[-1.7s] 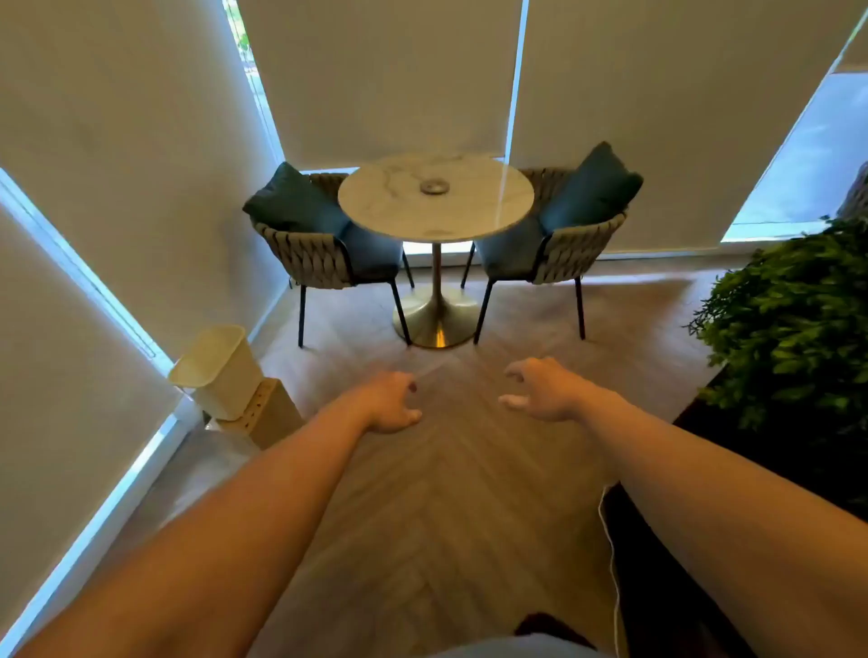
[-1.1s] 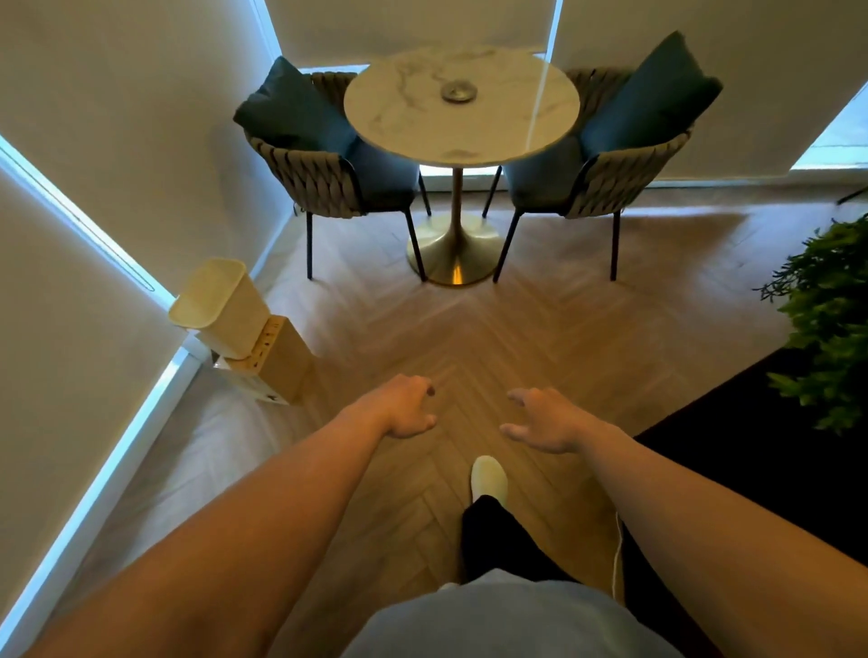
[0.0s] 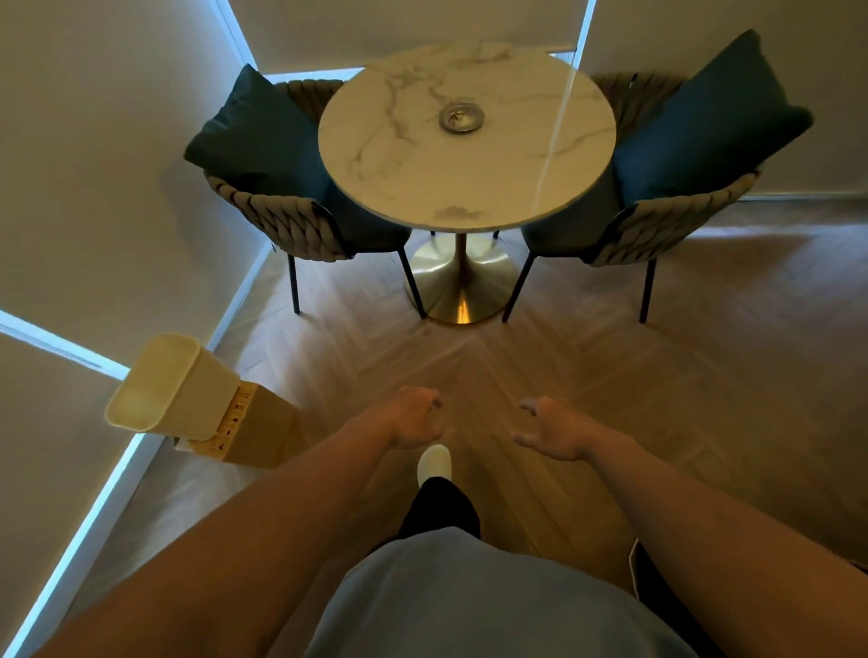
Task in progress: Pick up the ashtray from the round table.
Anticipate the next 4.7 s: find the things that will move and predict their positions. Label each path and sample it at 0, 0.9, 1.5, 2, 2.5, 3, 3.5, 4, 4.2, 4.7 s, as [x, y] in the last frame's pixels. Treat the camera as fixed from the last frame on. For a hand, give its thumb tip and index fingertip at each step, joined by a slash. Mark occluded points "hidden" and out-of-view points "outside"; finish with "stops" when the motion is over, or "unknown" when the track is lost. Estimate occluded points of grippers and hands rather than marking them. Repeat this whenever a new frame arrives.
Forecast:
left hand: [445, 427]/[441, 399] [432, 252]/[431, 242] [449, 184]/[445, 180] [430, 152]/[428, 151] [441, 124]/[437, 119] [447, 120]/[435, 108] [458, 123]/[448, 93] [462, 128]/[444, 102] stops
right hand: [511, 434]/[522, 401] [476, 252]/[486, 239] [490, 183]/[497, 177] [466, 146]/[478, 146] [477, 118]/[486, 117] [482, 114]/[489, 107] [469, 126]/[486, 92] [463, 126]/[482, 97] [461, 119]/[482, 100] [459, 123]/[481, 104]

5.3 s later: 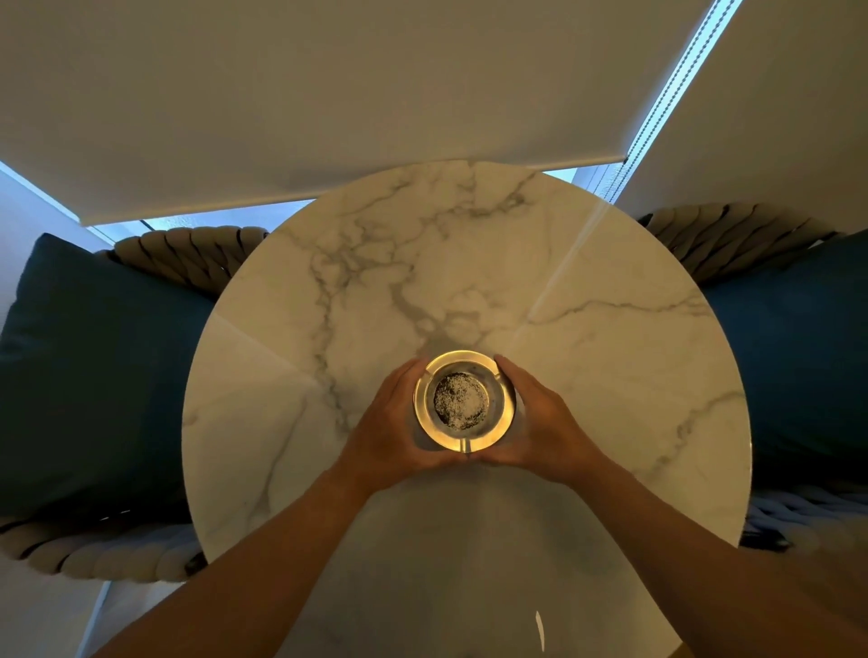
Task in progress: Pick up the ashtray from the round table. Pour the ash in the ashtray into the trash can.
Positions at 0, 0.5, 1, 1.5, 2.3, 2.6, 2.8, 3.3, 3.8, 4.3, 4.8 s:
round metal ashtray: [464, 402] [461, 443] [413, 491] [405, 627] outside outside hidden hidden hidden hidden hidden
left hand: [471, 452]/[440, 361] [467, 523]/[419, 386] [397, 604]/[358, 421] outside/[332, 550] outside unknown
right hand: [459, 456]/[480, 362] [467, 537]/[497, 381] [428, 604]/[469, 423] outside/[454, 543] outside unknown

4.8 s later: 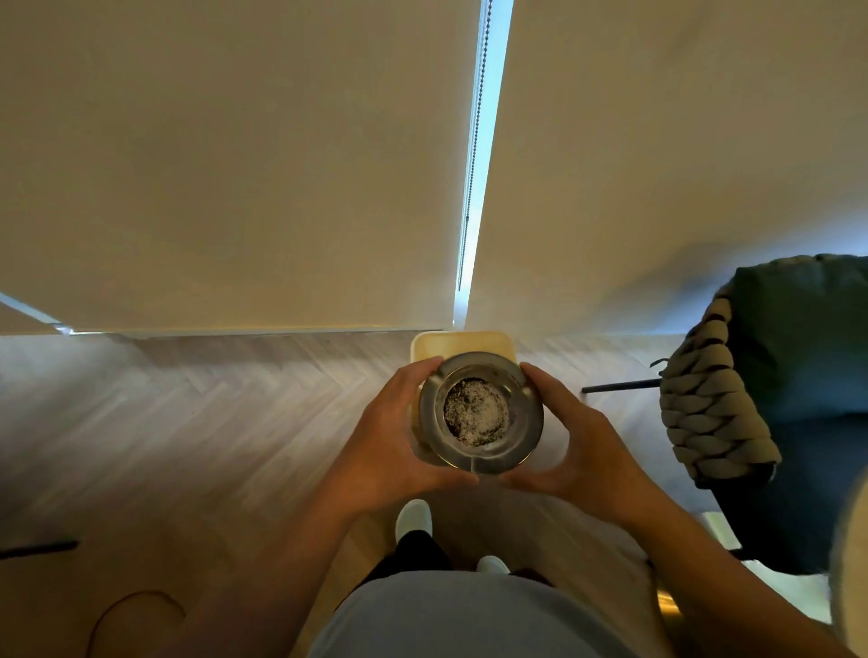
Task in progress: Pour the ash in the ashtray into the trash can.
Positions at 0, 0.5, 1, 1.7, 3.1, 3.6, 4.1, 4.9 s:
round metal ashtray: [480, 412] [472, 359] [499, 355] [479, 353] [471, 351] [473, 356] [472, 356] [475, 348]
left hand: [482, 476]/[445, 358] [467, 406]/[453, 313] [500, 390]/[474, 322] [464, 378]/[450, 323] [447, 393]/[436, 329] [447, 394]/[436, 329] [448, 391]/[437, 326] [462, 377]/[449, 323]
right hand: [493, 475]/[517, 365] [504, 344]/[504, 334] [520, 331]/[516, 333] [498, 335]/[495, 339] [489, 366]/[487, 362] [493, 379]/[488, 368] [491, 377]/[487, 368] [495, 350]/[494, 347]

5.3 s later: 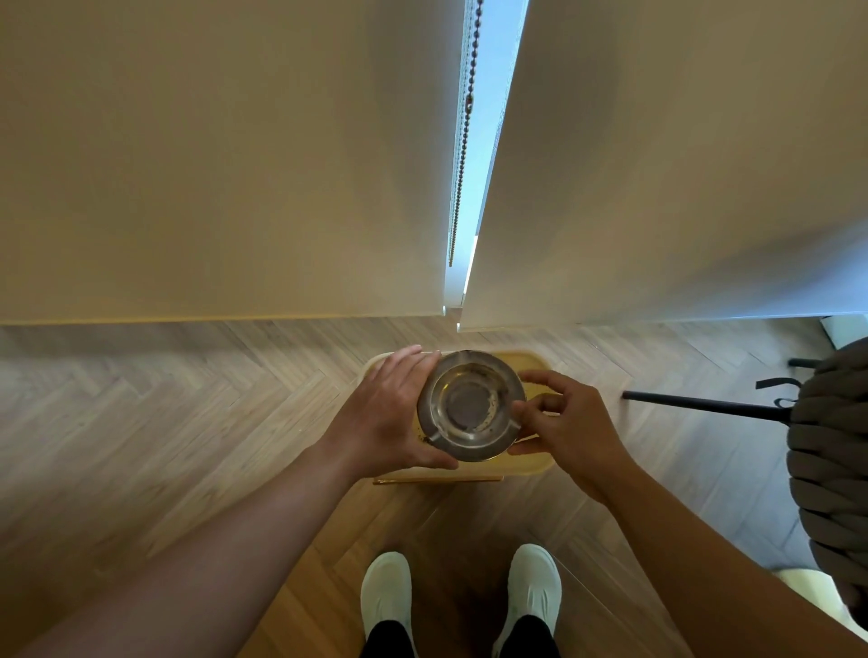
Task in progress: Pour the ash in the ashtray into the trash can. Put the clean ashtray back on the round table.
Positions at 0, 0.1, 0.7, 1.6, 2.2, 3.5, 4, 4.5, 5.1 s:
round metal ashtray: [471, 406] [471, 408] [466, 440] outside hidden hidden hidden hidden hidden
left hand: [459, 463]/[439, 354] [459, 463]/[440, 354] [456, 505]/[429, 378] outside/[370, 512] unknown
right hand: [512, 407]/[514, 375] [509, 408]/[509, 359] [486, 508]/[494, 388] outside/[601, 528] unknown

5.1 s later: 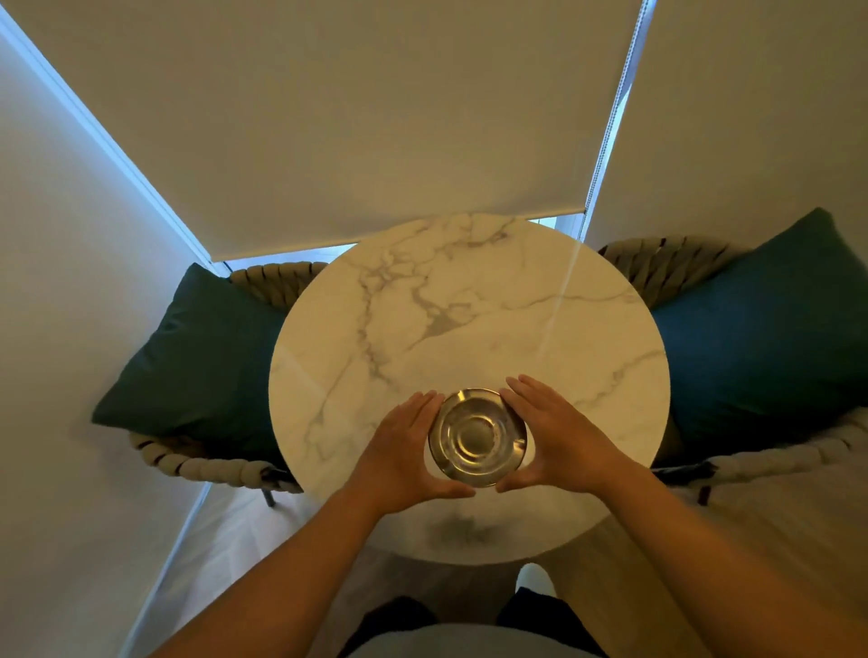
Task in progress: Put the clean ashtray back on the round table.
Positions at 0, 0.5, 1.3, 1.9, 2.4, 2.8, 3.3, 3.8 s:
round metal ashtray: [477, 437] [450, 368] [453, 360] [455, 356] [457, 350] [456, 346] stops
left hand: [475, 490]/[444, 392] [446, 403]/[430, 334] [450, 389]/[430, 334] [446, 383]/[429, 335] [447, 376]/[430, 334] [447, 372]/[428, 333] [445, 370]/[427, 332] [451, 367]/[434, 330]
right hand: [494, 491]/[498, 387] [461, 408]/[472, 331] [458, 389]/[472, 330] [459, 383]/[480, 329] [467, 374]/[485, 328] [467, 371]/[486, 328] [469, 370]/[488, 332] [478, 364]/[493, 331]

